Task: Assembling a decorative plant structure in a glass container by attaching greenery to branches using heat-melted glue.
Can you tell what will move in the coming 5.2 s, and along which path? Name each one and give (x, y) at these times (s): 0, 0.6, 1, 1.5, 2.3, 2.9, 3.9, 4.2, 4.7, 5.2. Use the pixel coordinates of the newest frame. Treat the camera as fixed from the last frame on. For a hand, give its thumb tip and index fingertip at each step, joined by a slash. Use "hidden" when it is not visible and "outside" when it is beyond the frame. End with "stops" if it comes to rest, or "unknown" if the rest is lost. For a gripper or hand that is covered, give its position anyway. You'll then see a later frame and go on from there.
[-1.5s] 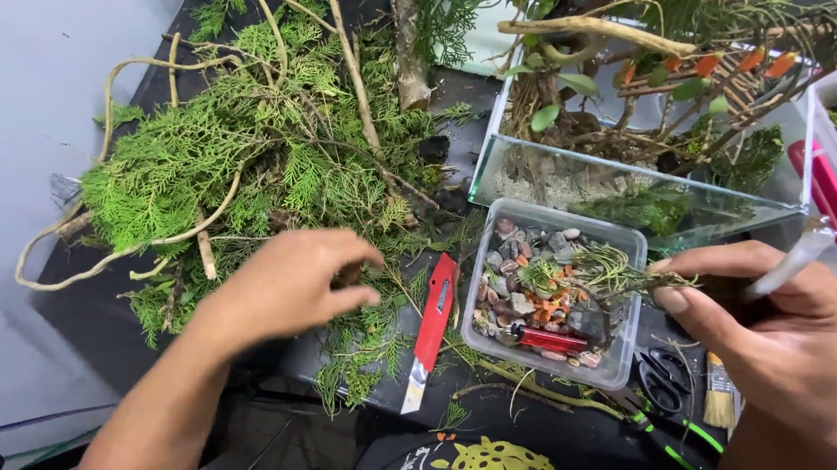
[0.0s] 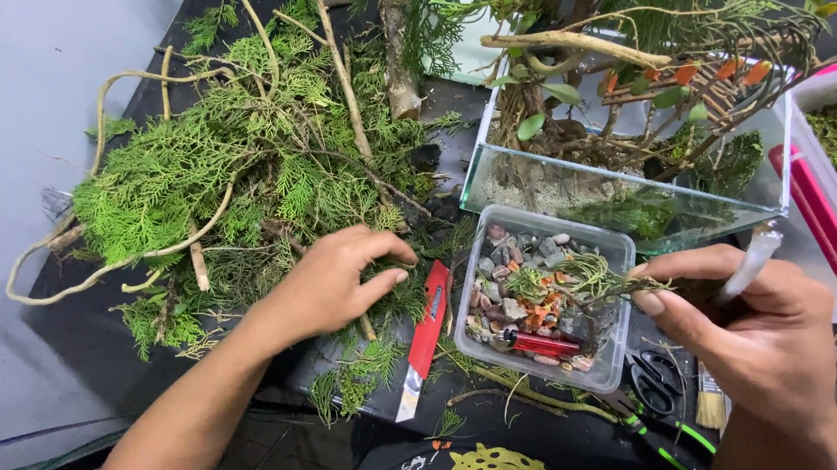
translucent glue stick: (751, 264) (724, 261) (692, 249) (626, 241) (671, 230) (659, 236) (651, 242) (638, 249) (590, 276) (607, 265)
dark green conifer sprig: (602, 278) (594, 278) (586, 276) (569, 262) (584, 247) stops
green needle sprig: hidden (422, 269) (414, 284) (399, 280) (395, 284) (413, 304) (411, 295) (405, 271) (549, 264) (555, 262)
left hand: (403, 276)/(413, 263) (413, 276)/(424, 246) (422, 262)/(423, 252) (406, 244)/(389, 234) (371, 274)/(395, 259) (393, 304)/(396, 299) (391, 318)/(385, 310) (384, 312)/(375, 299) (529, 311)/(509, 296) (535, 309)/(528, 285)
right hand: (641, 294)/(641, 274) (632, 293)/(634, 278) (620, 287)/(620, 280) (603, 278)/(593, 271) (637, 264)/(641, 228) (624, 276)/(626, 245) (617, 277)/(613, 255) (607, 285)/(603, 260) (539, 322)/(540, 325) (554, 304)/(556, 316)

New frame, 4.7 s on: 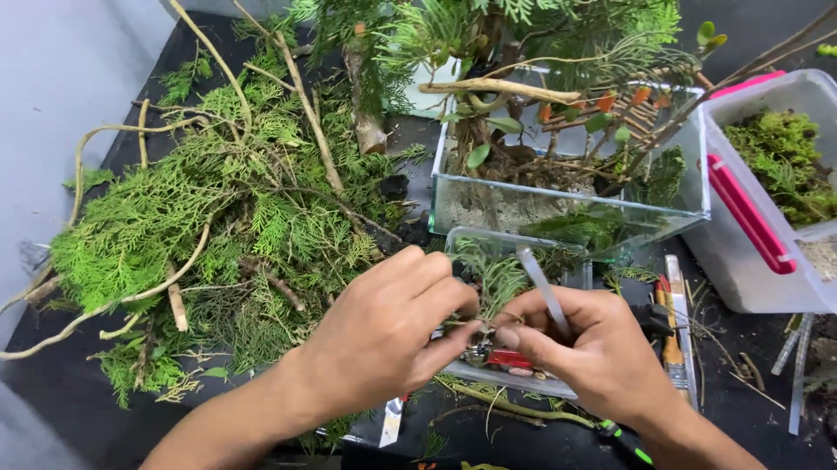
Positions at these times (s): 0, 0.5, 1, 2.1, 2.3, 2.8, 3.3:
translucent glue stick: (543, 287) (556, 276) (574, 275) (591, 245) (575, 256) (557, 271) (521, 299)
green needle sprig: (494, 279) (504, 277) (522, 270) (555, 259) (546, 264) (506, 270) (506, 270)
small green sprig tip: hidden hidden hidden (420, 257) (419, 254) (462, 305) (472, 331)
left hand: (482, 324)/(462, 312) (482, 321)/(476, 300) (487, 300)/(487, 300) (438, 269)/(443, 249) (442, 263)/(443, 246) (478, 304)/(470, 287) (489, 323)/(485, 306)
right hand: (500, 335)/(502, 338) (513, 316)/(515, 328) (528, 309)/(528, 311) (560, 282)/(582, 302) (557, 289)/(576, 308) (525, 312)/(514, 294) (495, 332)/(495, 324)

